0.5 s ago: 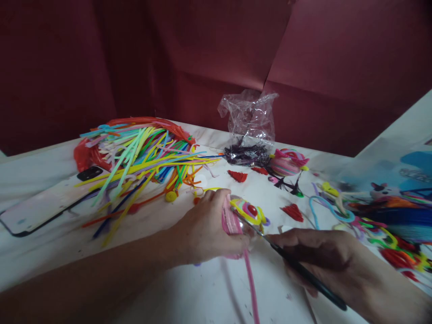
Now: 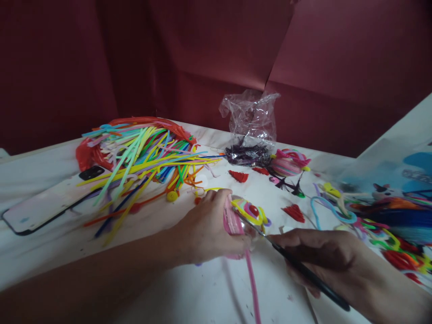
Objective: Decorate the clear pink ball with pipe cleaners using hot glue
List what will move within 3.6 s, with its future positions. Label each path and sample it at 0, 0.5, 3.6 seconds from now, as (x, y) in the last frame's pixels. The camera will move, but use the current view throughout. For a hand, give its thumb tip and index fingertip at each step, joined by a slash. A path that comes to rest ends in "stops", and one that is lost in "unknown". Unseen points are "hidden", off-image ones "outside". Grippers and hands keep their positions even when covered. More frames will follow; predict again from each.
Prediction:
left hand: (256, 246)/(239, 204) (256, 246)/(237, 203) (247, 235)/(232, 200)
right hand: (274, 262)/(262, 261) (276, 264)/(260, 263) (274, 267)/(257, 246)

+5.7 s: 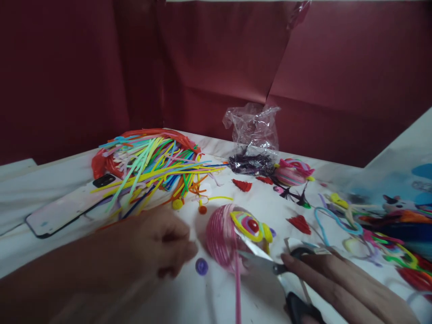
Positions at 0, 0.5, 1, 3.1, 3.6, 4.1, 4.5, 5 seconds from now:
clear ball wrapped in pink pipe cleaners: (234, 238) (234, 238) (245, 242) (229, 240) (235, 237) (240, 234) (245, 238) (245, 238)
black-handled scissors: hidden (284, 258) hidden (379, 263) (379, 263) hidden hidden hidden
white hot glue gun: hidden hidden (336, 263) (336, 263) (349, 251) hidden hidden (323, 198)
long pink pipe cleaner: (238, 281) (238, 281) (249, 290) (232, 276) (216, 267) (201, 260) (224, 268) (230, 268)

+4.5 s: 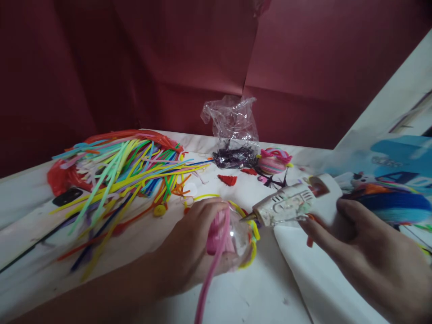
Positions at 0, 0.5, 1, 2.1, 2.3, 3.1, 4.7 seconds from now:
white hot glue gun: hidden (286, 203) (290, 204) (299, 207) (300, 208) (300, 207) (300, 218)
long pink pipe cleaner: (211, 273) (217, 272) (216, 274) (217, 274) (217, 274) (216, 276) (185, 267)
left hand: (233, 259)/(230, 209) (237, 263)/(231, 206) (239, 265)/(231, 210) (240, 267)/(233, 211) (240, 265)/(233, 211) (240, 266)/(235, 211) (232, 253)/(230, 204)
right hand: (300, 216)/(333, 230) (284, 217)/(316, 234) (287, 221)/(320, 238) (290, 226)/(325, 244) (295, 229)/(330, 249) (296, 229)/(329, 245) (294, 223)/(313, 236)

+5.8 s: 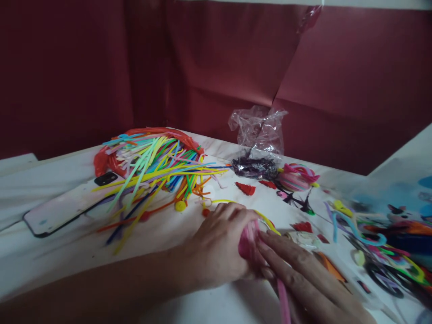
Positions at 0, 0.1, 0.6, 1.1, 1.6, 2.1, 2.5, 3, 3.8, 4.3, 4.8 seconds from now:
clear ball wrapped in pink pipe cleaners: (257, 243) (257, 243) (259, 247) (258, 248) (257, 245) (254, 242) (249, 244) (245, 242) stops
long pink pipe cleaner: (281, 288) (287, 292) (296, 303) (287, 305) (281, 303) (277, 305) (277, 311) (266, 290) (262, 260) (255, 260) (254, 259)
left hand: (269, 277)/(262, 235) (272, 281)/(263, 235) (275, 281)/(261, 229) (264, 274)/(261, 232) (250, 262)/(259, 233) (251, 263)/(257, 225) (263, 235)/(252, 220) (253, 228)/(253, 212) (248, 225)/(244, 210) (246, 219)/(244, 212) (253, 239)/(245, 212)
right hand: (284, 283)/(259, 244) (286, 293)/(260, 249) (287, 295)/(261, 253) (279, 292)/(255, 256) (269, 282)/(252, 258) (270, 276)/(252, 257) (270, 282)/(252, 261) (291, 289)/(263, 266) (265, 256)/(270, 289) (251, 256)/(263, 290) (256, 256)/(265, 292)

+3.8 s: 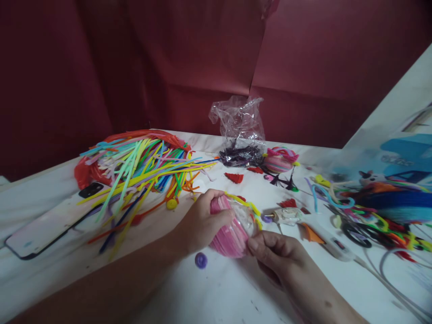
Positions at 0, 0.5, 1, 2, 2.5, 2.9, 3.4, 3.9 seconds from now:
clear ball wrapped in pink pipe cleaners: (233, 227) (229, 225) (230, 225) (230, 228) (235, 239) (242, 242) (243, 243) (245, 238)
long pink pipe cleaner: (246, 239) (240, 241) (239, 240) (240, 248) (259, 278) (257, 276) (254, 277) (252, 278)
left hand: (232, 210)/(229, 198) (229, 206)/(229, 200) (237, 222)/(229, 200) (238, 226)/(235, 204) (243, 233)/(248, 212) (248, 236)/(236, 209) (248, 244)/(243, 215) (253, 253)/(241, 211)
right hand: (246, 235)/(256, 263) (235, 237)/(251, 265) (238, 236)/(252, 266) (238, 244)/(250, 273) (249, 236)/(253, 208) (249, 237)/(240, 214) (251, 241)/(240, 214) (253, 234)/(243, 216)

